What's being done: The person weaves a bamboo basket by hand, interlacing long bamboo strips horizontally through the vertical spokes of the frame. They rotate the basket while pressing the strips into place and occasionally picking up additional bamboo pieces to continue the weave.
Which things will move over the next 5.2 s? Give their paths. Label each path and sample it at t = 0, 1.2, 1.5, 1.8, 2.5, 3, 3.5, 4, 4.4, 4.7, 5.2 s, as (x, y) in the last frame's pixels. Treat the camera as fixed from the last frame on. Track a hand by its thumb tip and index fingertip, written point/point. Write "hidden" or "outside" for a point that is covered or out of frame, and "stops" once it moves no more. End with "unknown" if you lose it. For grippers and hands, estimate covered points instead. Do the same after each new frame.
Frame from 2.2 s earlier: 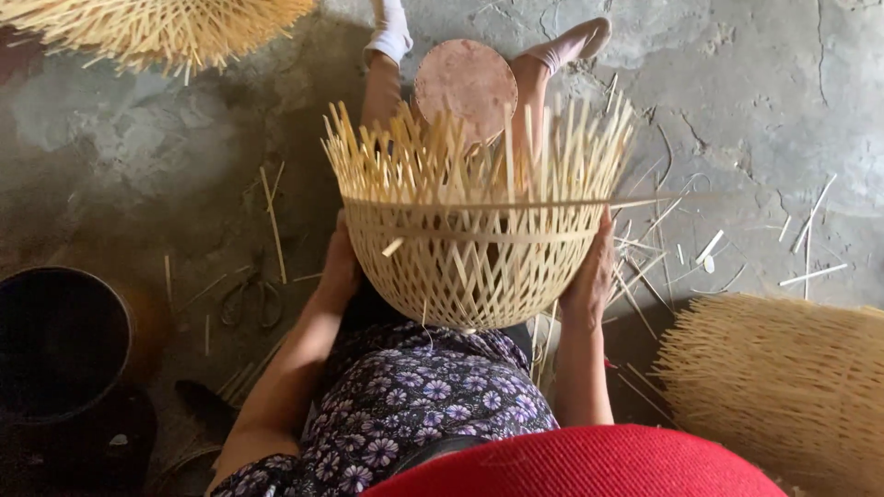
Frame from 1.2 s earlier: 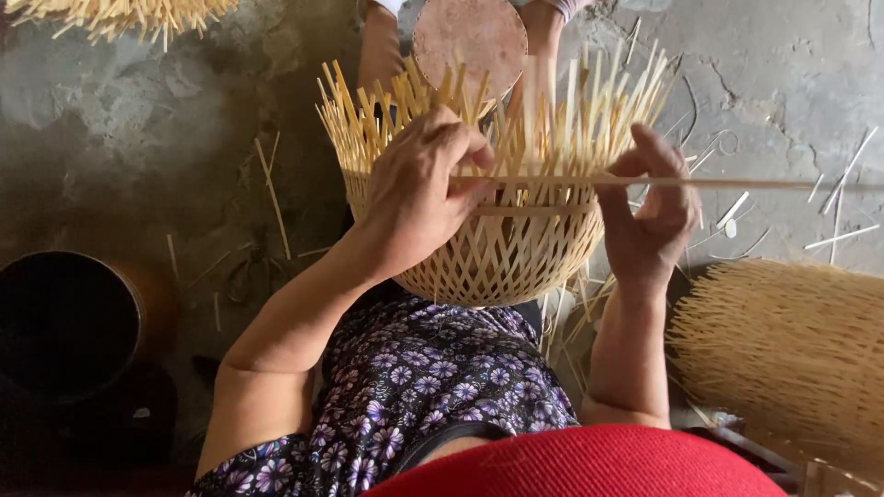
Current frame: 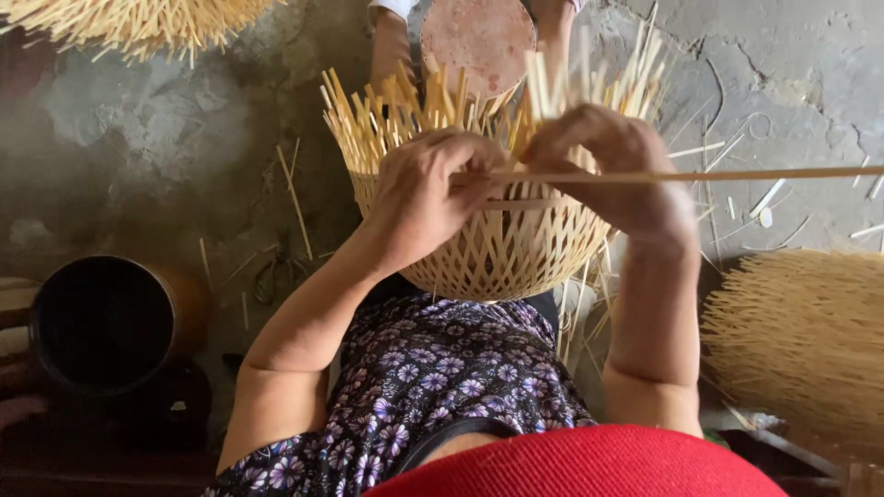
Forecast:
partly woven bamboo basket: (490, 211) (495, 218) (498, 215) (503, 220) (509, 217) (515, 218) (508, 220) (508, 225) (501, 222) (501, 221) (489, 223)
long thin bamboo strip: (663, 177) (670, 212) (677, 189) (635, 217) (690, 159) (690, 176) (679, 163) (680, 177) (678, 169) (682, 163) (685, 194)
left hand: (501, 174)/(495, 164) (496, 176)/(493, 148) (504, 178)/(506, 149) (515, 174)/(495, 99) (525, 178)/(526, 135) (530, 177)/(531, 174) (528, 174)/(529, 133) (523, 185)/(528, 92) (519, 179)/(525, 94) (512, 177)/(509, 100) (480, 188)/(474, 172)
right hand: (525, 165)/(526, 161) (572, 152)/(548, 159) (538, 142)/(542, 130) (560, 178)/(561, 167) (564, 173)/(569, 162) (558, 150)/(555, 128) (560, 166)/(567, 165) (540, 162)/(552, 161) (552, 155)/(560, 155) (543, 159)/(556, 153) (524, 167)/(535, 150)

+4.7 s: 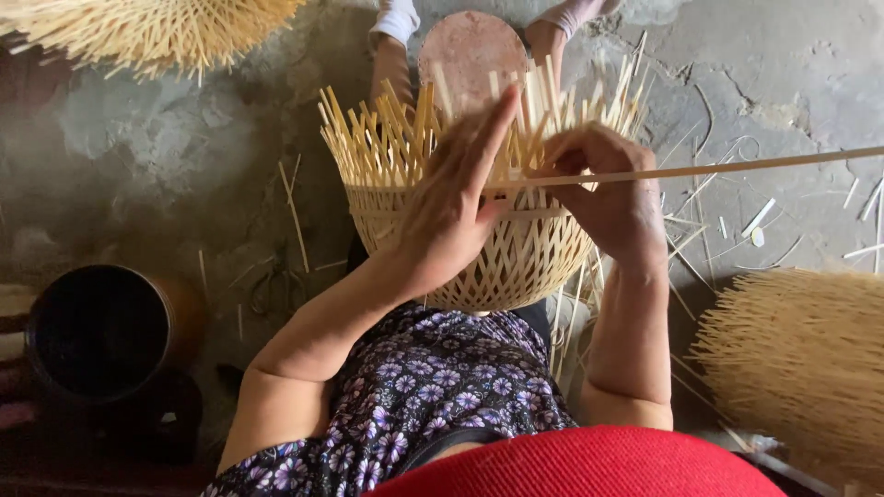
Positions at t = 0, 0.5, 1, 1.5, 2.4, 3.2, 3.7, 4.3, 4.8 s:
long thin bamboo strip: (670, 173) (664, 207) (664, 194) (663, 225) (635, 159) (643, 184) (670, 170) (700, 171) (694, 166)
left hand: (506, 182)/(500, 106) (475, 193)/(469, 178) (476, 193)/(471, 181) (474, 194)/(465, 181) (466, 200)/(466, 164) (474, 166)/(458, 167) (505, 194)/(503, 172) (513, 195)/(508, 181) (510, 190)/(516, 188)
right hand: (535, 165)/(547, 160) (517, 173)/(527, 157) (511, 173)/(524, 160) (484, 175)/(492, 169) (538, 170)/(558, 162) (530, 187)/(545, 182) (586, 187)/(595, 172) (531, 153)/(544, 131) (520, 161)/(535, 167)

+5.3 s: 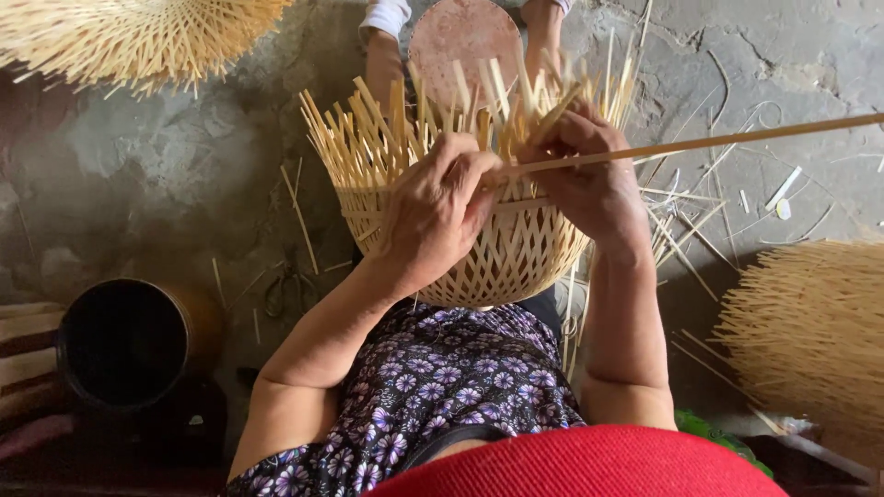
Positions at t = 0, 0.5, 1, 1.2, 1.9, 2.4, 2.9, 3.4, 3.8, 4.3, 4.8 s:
partly woven bamboo basket: (483, 218) (479, 218) (479, 216) (478, 214) (484, 211) (467, 207) (461, 208) (465, 202) (468, 213) (473, 214) (474, 218)
long thin bamboo strip: (677, 146) (663, 148) (689, 120) (680, 117) (680, 113) (659, 126) (626, 116) (628, 118) (656, 132) (625, 150) (673, 176)
left hand: (490, 183)/(483, 165) (502, 179)/(479, 173) (484, 183)/(484, 175) (483, 181)/(481, 173) (510, 178)/(498, 172) (473, 240)/(465, 194) (464, 245)/(474, 196) (478, 247)/(465, 214) (494, 243)/(454, 180) (496, 255)/(465, 186) (504, 249)/(463, 186)
right hand: (516, 158)/(533, 161) (524, 166)/(532, 164) (544, 150)/(564, 143) (559, 168)/(577, 157) (530, 237)/(547, 201) (556, 170)/(560, 160) (528, 149)/(541, 169) (530, 141)/(539, 145) (522, 171)/(533, 165) (521, 198)/(535, 187) (506, 173)/(513, 154)

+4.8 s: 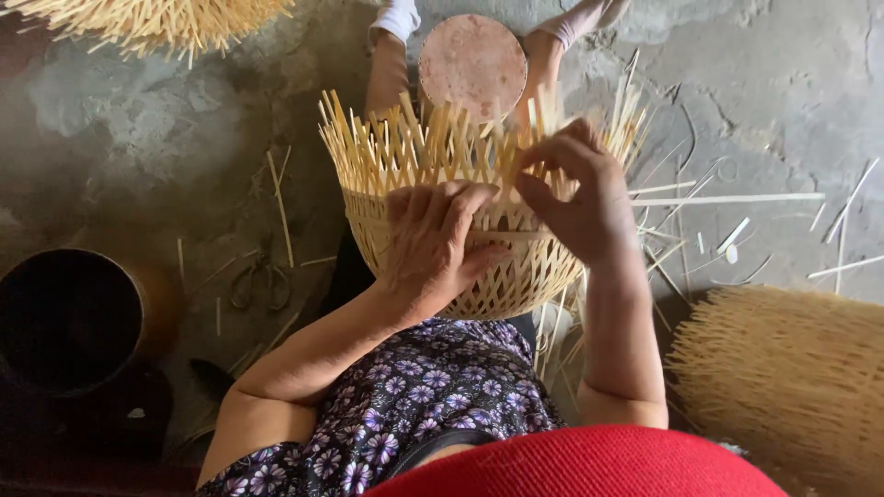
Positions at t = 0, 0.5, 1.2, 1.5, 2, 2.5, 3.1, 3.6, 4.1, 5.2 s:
partly woven bamboo basket: (486, 221) (485, 226) (479, 212) (473, 207) (469, 210) (472, 214) (496, 204) (484, 224) (491, 212) (492, 226)
long thin bamboo strip: (691, 200) (660, 209) (662, 204) (673, 201) (641, 193) (645, 205) (651, 188) (651, 188) (651, 188) (662, 197)
left hand: (510, 255)/(486, 187) (517, 261)/(492, 191) (517, 262)/(500, 204) (513, 264)/(502, 217) (472, 256)/(460, 213) (474, 261)/(467, 211) (313, 196)/(319, 166) (327, 203)/(374, 189) (327, 156)/(337, 157) (490, 194)/(492, 132)
right hand: (521, 182)/(530, 165) (515, 175)/(519, 163) (498, 177)/(504, 151) (486, 173)/(496, 157) (474, 174)/(487, 155) (474, 173)/(486, 157) (662, 192)/(663, 184) (652, 202)/(617, 183) (647, 198)/(646, 172) (526, 191)/(529, 180)

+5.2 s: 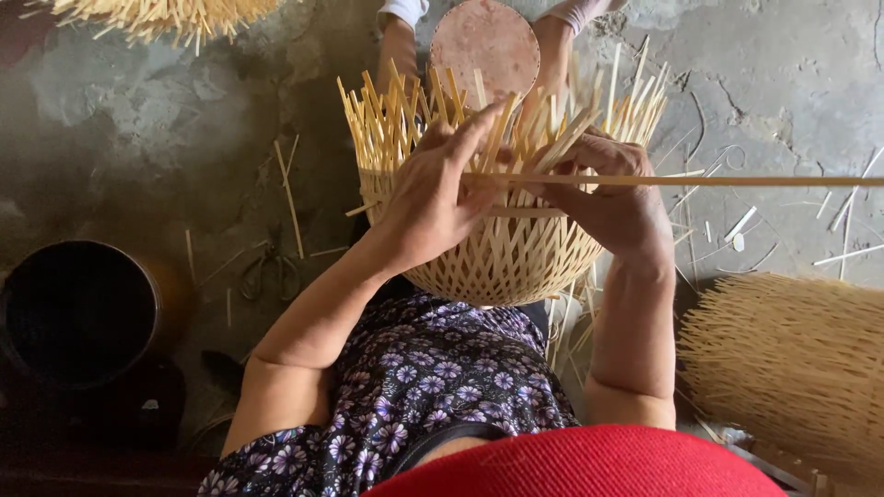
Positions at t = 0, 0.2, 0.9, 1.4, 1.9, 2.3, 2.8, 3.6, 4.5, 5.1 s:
partly woven bamboo basket: (497, 214) (498, 212) (503, 215) (505, 214) (509, 207) (515, 208) (519, 207) (516, 210) stops
long thin bamboo strip: (670, 181) (675, 175) (698, 175) (640, 198) (735, 189) (744, 180) (677, 201) (764, 226) (737, 191) (742, 165)
left hand: (495, 181)/(495, 117) (512, 211)/(508, 113) (520, 185)/(517, 148) (538, 196)/(530, 158) (541, 191)/(538, 177) (527, 187)/(540, 169) (546, 192)/(552, 154) (544, 202)/(546, 189) (531, 175)/(545, 155) (545, 185)/(548, 168)
right hand: (531, 178)/(535, 167) (532, 177)/(539, 169) (554, 181)/(559, 158) (543, 173)/(556, 161) (575, 145)/(581, 121) (560, 184)/(565, 178) (565, 177)/(566, 165) (544, 159)/(554, 172) (571, 195)/(572, 186) (564, 156)/(565, 158)

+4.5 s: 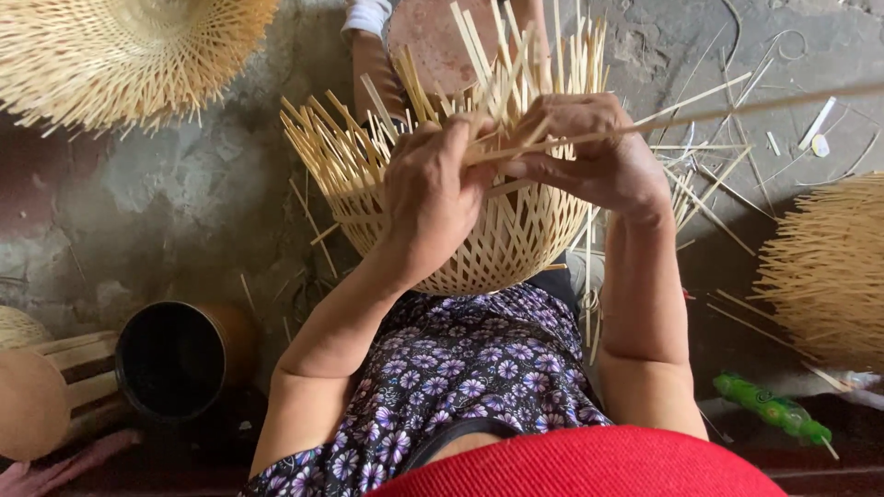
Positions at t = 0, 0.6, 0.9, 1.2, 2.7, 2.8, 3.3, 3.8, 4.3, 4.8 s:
partly woven bamboo basket: (461, 196) (465, 196) (463, 196) (462, 195) (457, 207) (457, 210) (451, 219) (447, 212) stops
long thin bamboo strip: (656, 124) (662, 90) (576, 138) (675, 81) (614, 96) (614, 128) (631, 153) (617, 135) (513, 169) (510, 167)
left hand: (483, 157)/(480, 135) (499, 162)/(488, 146) (490, 150)/(492, 138) (502, 165)/(481, 115) (430, 188)/(416, 168) (437, 188)/(422, 170) (460, 188)/(431, 179) (454, 203)/(424, 173) (464, 238)/(390, 183) (463, 207)/(432, 192)
right hand: (513, 170)/(513, 159) (507, 127)/(508, 130) (522, 136)/(528, 147) (521, 154)/(536, 138) (502, 155)/(498, 131) (488, 161)/(489, 129) (481, 171)/(483, 161) (507, 152)/(527, 139) (530, 170)/(549, 165) (524, 168)/(542, 165)

